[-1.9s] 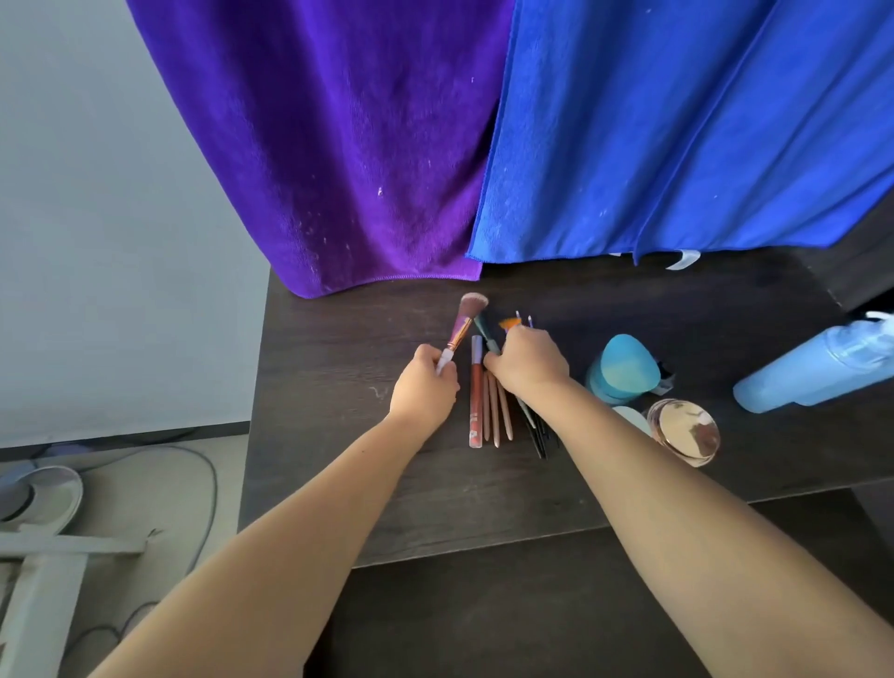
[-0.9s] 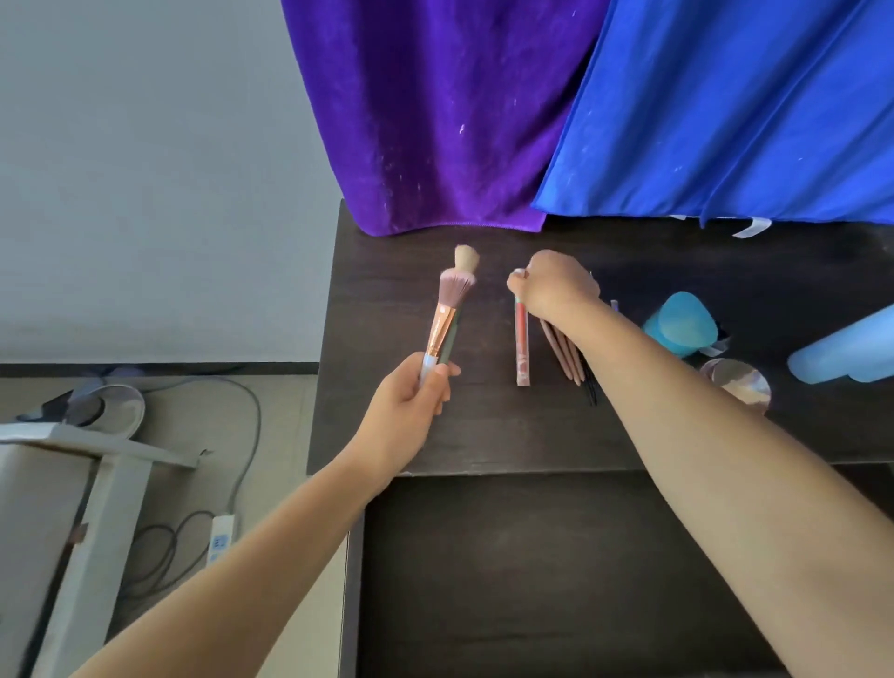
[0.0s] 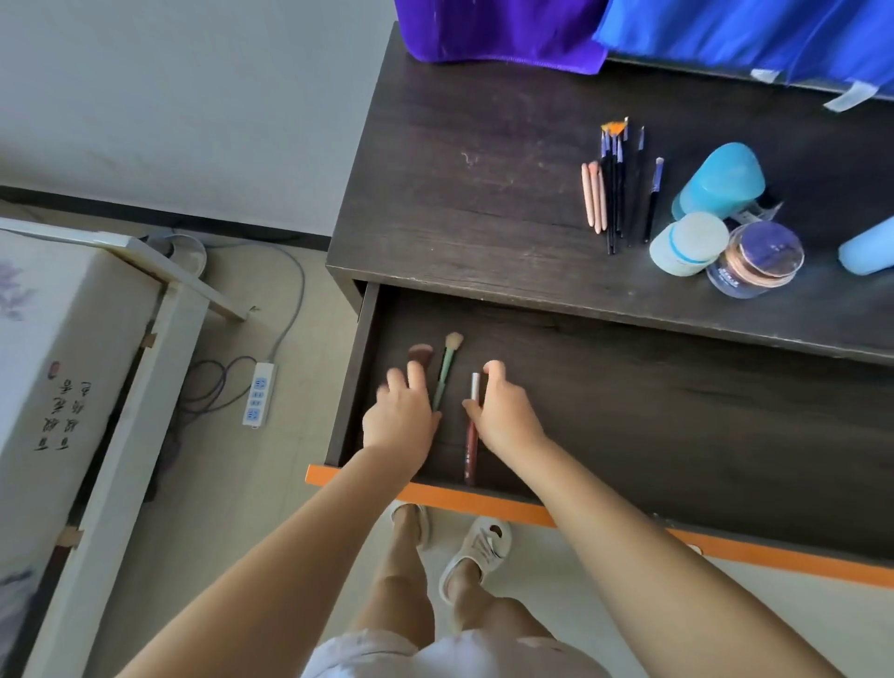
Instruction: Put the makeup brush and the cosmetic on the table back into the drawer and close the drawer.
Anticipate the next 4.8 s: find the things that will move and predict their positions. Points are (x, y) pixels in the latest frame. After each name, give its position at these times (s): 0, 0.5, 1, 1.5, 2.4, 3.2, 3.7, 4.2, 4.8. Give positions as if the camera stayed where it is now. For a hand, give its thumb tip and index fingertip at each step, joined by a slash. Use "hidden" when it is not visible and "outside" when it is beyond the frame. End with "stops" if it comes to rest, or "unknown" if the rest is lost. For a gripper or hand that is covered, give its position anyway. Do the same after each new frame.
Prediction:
makeup brush with white and rose-gold handle: (413, 391) (370, 371) (374, 377) (375, 387) stops
green-handled makeup brush: (439, 394) (382, 367) (387, 374) (387, 392) stops
red lip gloss tube: (472, 428) (431, 420) stops
bunch of pink cosmetic pencils: (594, 196) (594, 196) (594, 196) (594, 196) (539, 181) (497, 223) (501, 414) (509, 441) (497, 449)
bunch of thin black brushes: (615, 182) (615, 182) (615, 182) (615, 182) (611, 195) (602, 225) (589, 413) (570, 429) (573, 436)
left hand: (436, 406)/(414, 360) (382, 386)/(400, 355) (378, 413)/(394, 383) (550, 246)/(537, 245) (524, 178)/(537, 150) (500, 244)/(513, 242) (502, 423)/(502, 413) (517, 441)/(485, 425) (513, 431)/(482, 394)
right hand: (467, 398)/(485, 371) (424, 392)/(440, 362) (445, 373)/(455, 349) (614, 231)/(595, 232) (601, 197)/(616, 183) (592, 224)/(599, 211) (579, 419)/(593, 425) (557, 446)/(590, 435) (573, 441)/(599, 458)

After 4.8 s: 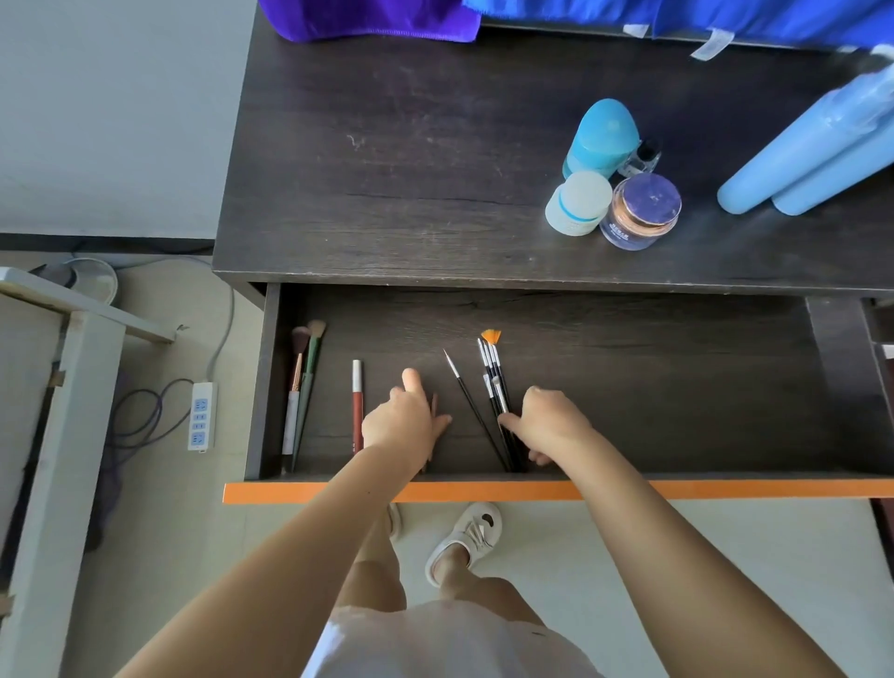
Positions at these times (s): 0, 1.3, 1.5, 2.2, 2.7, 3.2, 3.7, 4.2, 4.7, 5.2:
bunch of thin black brushes: (500, 405) (518, 394) stops
small white jar: (578, 203) (578, 203) (578, 203) (610, 219) (604, 420) (604, 445) (613, 442) stops
jar with shiny copper lid: (641, 211) (641, 211) (641, 211) (672, 229) (656, 415) (649, 440) (667, 436) stops
teal egg-shaped container: (602, 138) (602, 138) (602, 138) (602, 138) (602, 138) (602, 138) (611, 132) (617, 171) (607, 387) (628, 390)
small nail polish bottle: (641, 159) (641, 159) (641, 159) (641, 159) (641, 159) (641, 159) (647, 154) (665, 198) (648, 385) (655, 391)
left hand: (443, 410)/(408, 378) (478, 362)/(472, 356) (535, 281)/(533, 264) (621, 236)/(609, 176) (609, 435)/(603, 385) (615, 461)/(614, 417) (633, 150)/(615, 97) (634, 194)/(625, 124) (619, 412)/(616, 350) (670, 374)/(669, 309)
right hand: (502, 410)/(528, 423) (559, 376)/(560, 395) (632, 277)/(625, 294) (649, 250)/(675, 195) (644, 435)/(646, 382) (636, 456)/(632, 410) (660, 156)/(664, 115) (666, 197)/(667, 167) (642, 392)/(634, 364) (692, 363)/(669, 345)

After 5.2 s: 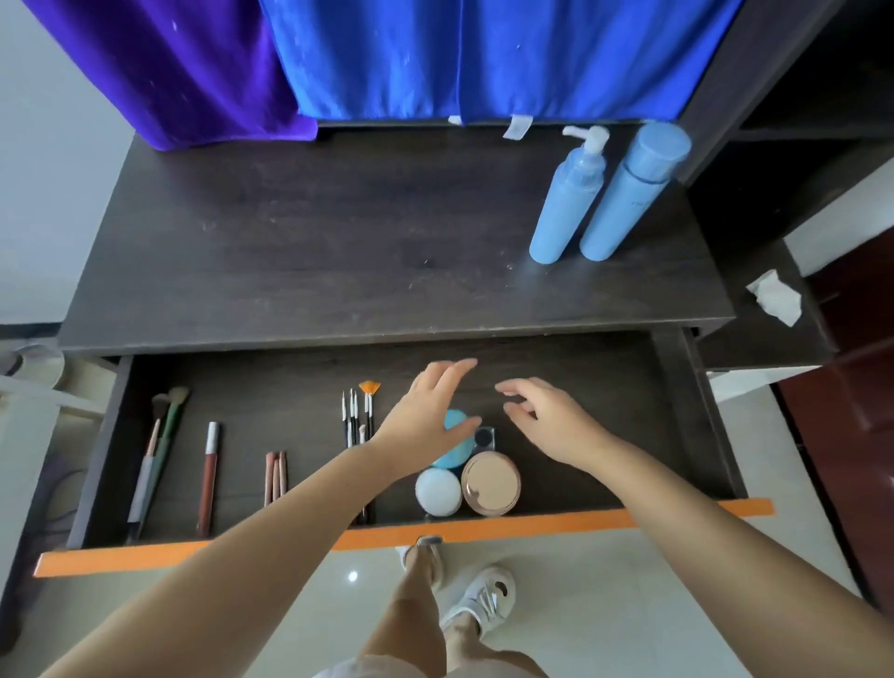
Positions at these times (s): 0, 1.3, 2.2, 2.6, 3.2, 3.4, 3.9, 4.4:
light blue pump bottle: (566, 201) (620, 405) (608, 440) (602, 420) (602, 420) (602, 420) (602, 420) hidden
light blue capped bottle: (633, 193) (671, 403) (642, 435) (639, 418) (639, 418) (639, 418) (639, 418) hidden
dark drawer with orange front: (412, 440) (412, 440) (412, 440) (412, 440) (420, 417) (419, 390) (425, 352) (423, 354)
left hand: (478, 413)/(475, 353) (633, 398)/(602, 379) (620, 439)/(582, 436) (486, 491)/(472, 460) (350, 512)/(343, 494) (351, 474)/(346, 452) (351, 403)/(347, 323) (348, 361)/(342, 314)
right hand: (507, 402)/(494, 386) (666, 397)/(663, 368) (642, 428)/(653, 420) (559, 506)/(550, 473) (509, 519)/(512, 501) (500, 477)/(505, 456) (496, 404)/(496, 332) (491, 349)/(503, 317)

